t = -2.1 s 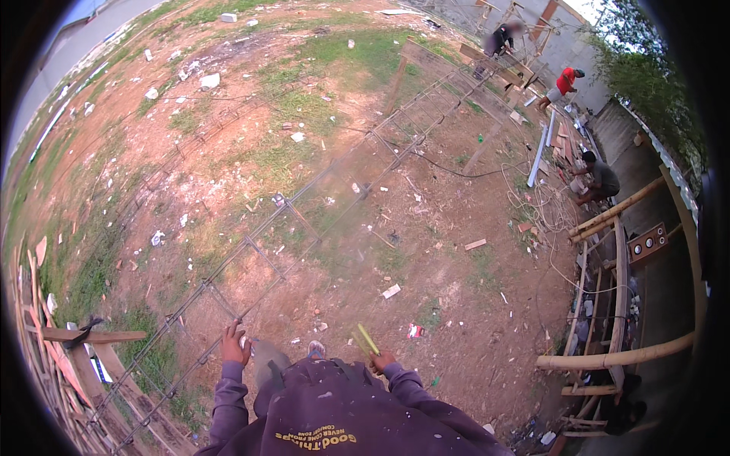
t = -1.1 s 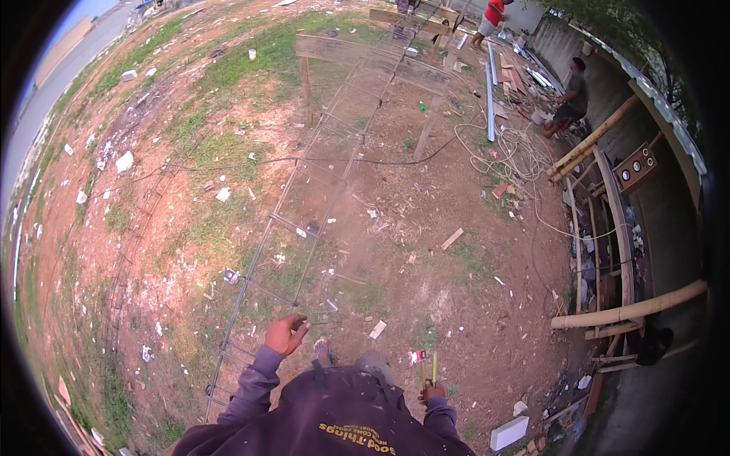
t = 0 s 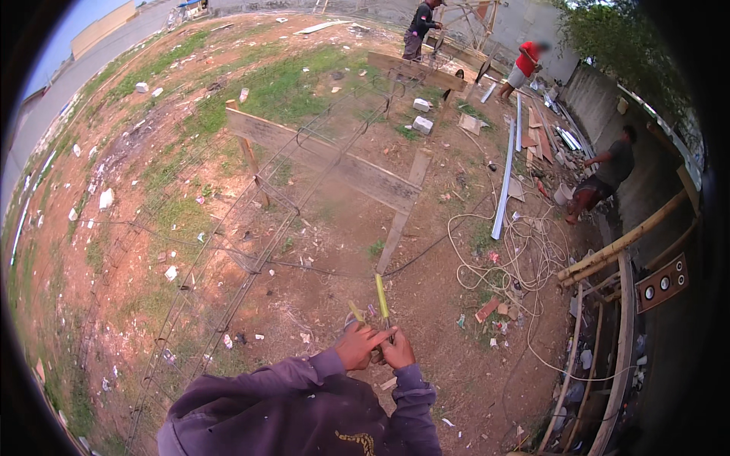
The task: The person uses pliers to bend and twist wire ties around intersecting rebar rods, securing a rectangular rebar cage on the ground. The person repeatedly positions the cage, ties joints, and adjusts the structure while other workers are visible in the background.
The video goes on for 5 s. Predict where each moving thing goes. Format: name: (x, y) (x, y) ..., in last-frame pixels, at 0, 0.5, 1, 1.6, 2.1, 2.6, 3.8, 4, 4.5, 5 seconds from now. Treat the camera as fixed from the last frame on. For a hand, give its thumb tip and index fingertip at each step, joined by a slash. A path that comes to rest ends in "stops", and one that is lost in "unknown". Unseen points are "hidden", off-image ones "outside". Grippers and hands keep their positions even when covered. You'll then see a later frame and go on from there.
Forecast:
pliers with yellow-green handles: (380, 316) (388, 171) (373, 188) (394, 166) stops
left hand: (368, 358)/(392, 327) (396, 177)/(391, 168) (381, 189)/(373, 183) (405, 102)/(398, 98) (440, 92)/(435, 92) (438, 91)/(434, 91) (448, 96)/(444, 96) (449, 96)/(445, 96) (450, 103)/(446, 104) (446, 110)/(441, 113)
right hand: (382, 338)/(382, 332) (411, 165)/(401, 167) (483, 191)/(478, 195) (462, 174)/(462, 177) (467, 115)/(468, 117) (461, 81)/(463, 83) (464, 76)/(465, 79) (463, 79)/(464, 80) (457, 81)/(457, 82) (460, 80)/(460, 74)

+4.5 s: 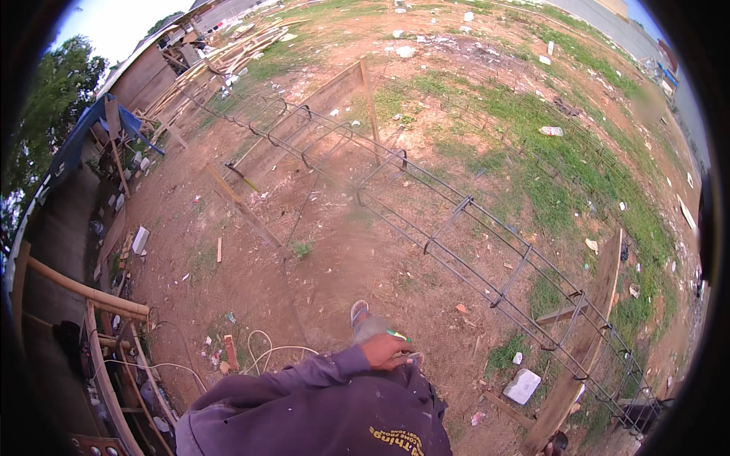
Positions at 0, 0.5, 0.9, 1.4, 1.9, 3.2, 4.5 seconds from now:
thin metal tie wire: hidden hidden hidden hidden hidden (461, 383) (242, 148)
left hand: (407, 361)/(410, 352) (381, 338)/(382, 328) (385, 340)/(388, 332) (395, 333)/(397, 326) (394, 331)/(395, 324) (470, 360)/(449, 370) (230, 144)/(234, 143)
right hand: (555, 441)/(556, 441) (548, 446)/(567, 447) (540, 446)/(546, 449) (540, 438)/(540, 447) (552, 441)/(537, 448) (567, 436)/(565, 438) (252, 155)/(255, 154)

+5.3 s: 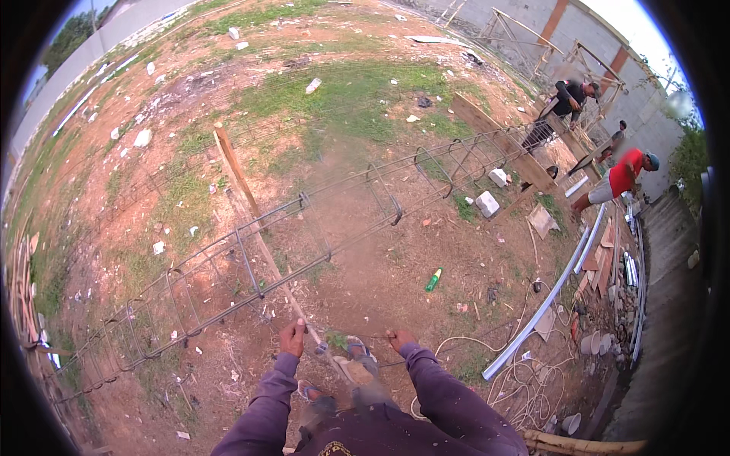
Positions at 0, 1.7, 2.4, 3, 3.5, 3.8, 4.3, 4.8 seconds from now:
thin metal tie wire: (308, 324) hidden hidden hidden (269, 323) (285, 315) hidden hidden
left hand: (300, 322)/(304, 332) (308, 318)/(296, 326) (291, 320)/(288, 313) (295, 322)/(293, 315) (276, 325)/(272, 323) (298, 318)/(294, 317) (298, 314)/(295, 308) (221, 305)/(221, 300)
right hand: (385, 335)/(389, 333) (389, 383)/(391, 379) (399, 379)/(399, 377) (400, 382)/(400, 380) (372, 390)/(371, 386) (320, 409)/(311, 398) (299, 349)/(298, 318) (307, 328)/(306, 302)

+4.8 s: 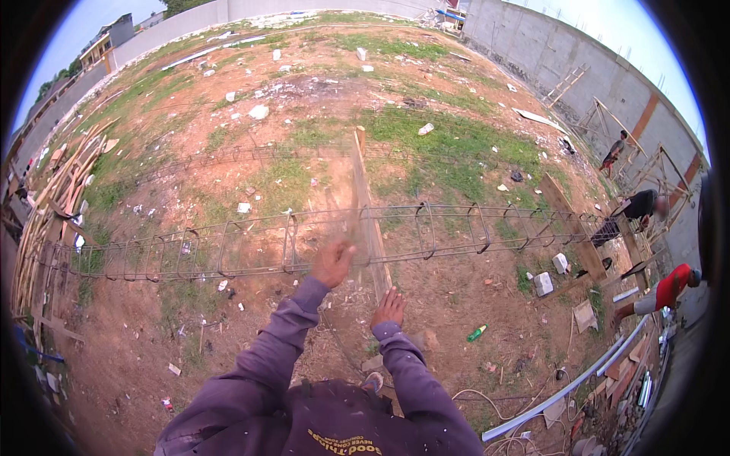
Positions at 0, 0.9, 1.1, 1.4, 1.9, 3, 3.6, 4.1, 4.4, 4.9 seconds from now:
thin metal tie wire: hidden (294, 322) (266, 313) (249, 318) (278, 296) (221, 281) (219, 276) (227, 278) stops
left hand: (347, 248)/(346, 246) (295, 397)/(299, 387) (256, 323)/(266, 308) (247, 299)/(260, 292) (275, 296)/(283, 299) (218, 278)/(221, 281) (216, 281)/(220, 276) (232, 273)/(232, 281) stops
right hand: (379, 312)/(388, 290) (319, 275)/(308, 278) (298, 302)/(288, 317) (274, 330)/(267, 345) (281, 313)/(274, 318) (226, 297)/(224, 300) (229, 290)/(227, 293) (234, 288)/(231, 289) (235, 287)/(232, 288) (244, 277)/(249, 276)

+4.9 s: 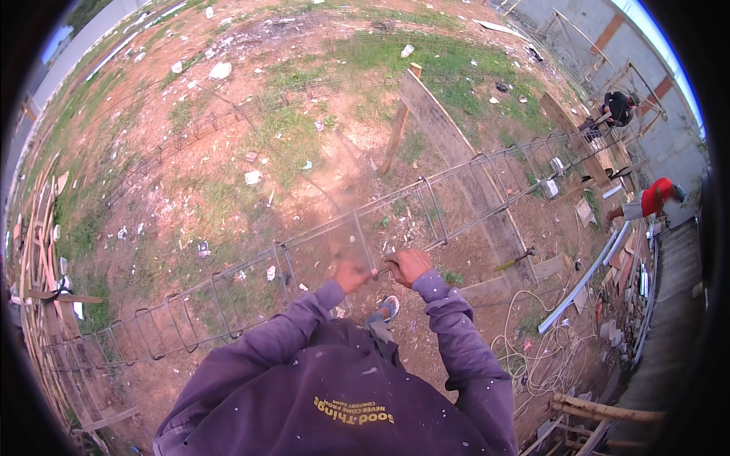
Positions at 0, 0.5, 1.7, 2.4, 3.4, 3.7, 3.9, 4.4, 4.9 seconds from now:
pliers with yellow-green handles: (517, 260) (517, 260) (517, 260) (517, 260) (529, 257) (593, 252) (511, 274) (429, 295) (425, 286)
thin metal tie wire: (378, 271) (376, 273) (374, 276) (366, 276) (355, 274) (299, 303) stops
left hand: (377, 272)/(372, 278) (379, 271)/(376, 277) (378, 274)/(368, 275) (370, 275)/(360, 278) (363, 275)/(353, 277) (367, 275)/(354, 281) (375, 273)/(360, 281) (384, 272)/(375, 277) (387, 271)/(379, 275)
right hand: (389, 267)/(389, 262) (383, 254)/(383, 244) (381, 289)/(383, 288) (424, 361)/(416, 374) (532, 251)/(548, 246) (612, 250)/(615, 243) (510, 265)/(505, 257) (416, 297)/(416, 289) (419, 284)/(417, 278)

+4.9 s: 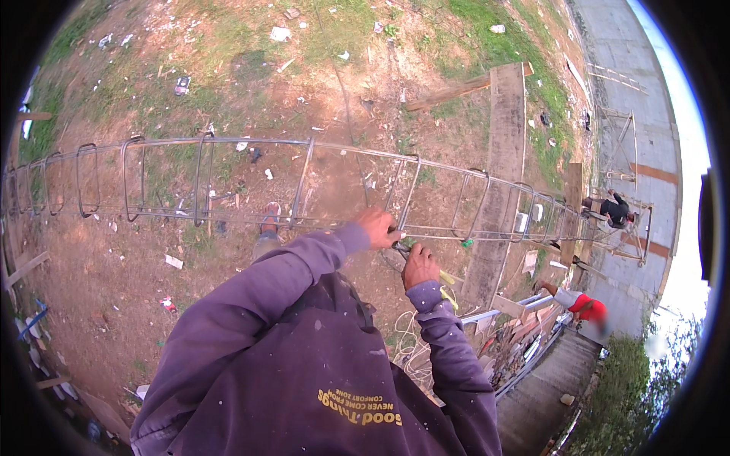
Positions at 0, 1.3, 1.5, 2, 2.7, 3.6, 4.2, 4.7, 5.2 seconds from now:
pliers with yellow-green handles: (417, 263) (394, 273) (397, 271) (398, 270) (428, 255) (397, 273) (384, 285) (384, 271) (387, 268)
thin metal tie wire: (293, 222) (293, 222) (293, 222) (293, 222) (293, 222) (293, 222) (293, 222) (376, 227) (376, 222)
left hand: (402, 236)/(387, 231) (402, 237)/(383, 234) (402, 237)/(384, 232) (402, 237)/(383, 234) (404, 228)/(384, 231) (397, 231)/(382, 230) (396, 250)/(403, 253) (396, 241)/(396, 252) (400, 249)/(384, 256)
right hand: (415, 260)/(417, 254) (382, 294)/(401, 286) (392, 296)/(414, 271) (393, 289)/(414, 261) (416, 255)/(431, 270) (388, 284)/(407, 281) (366, 296)/(366, 291) (372, 292)/(382, 283) (372, 292)/(373, 290)

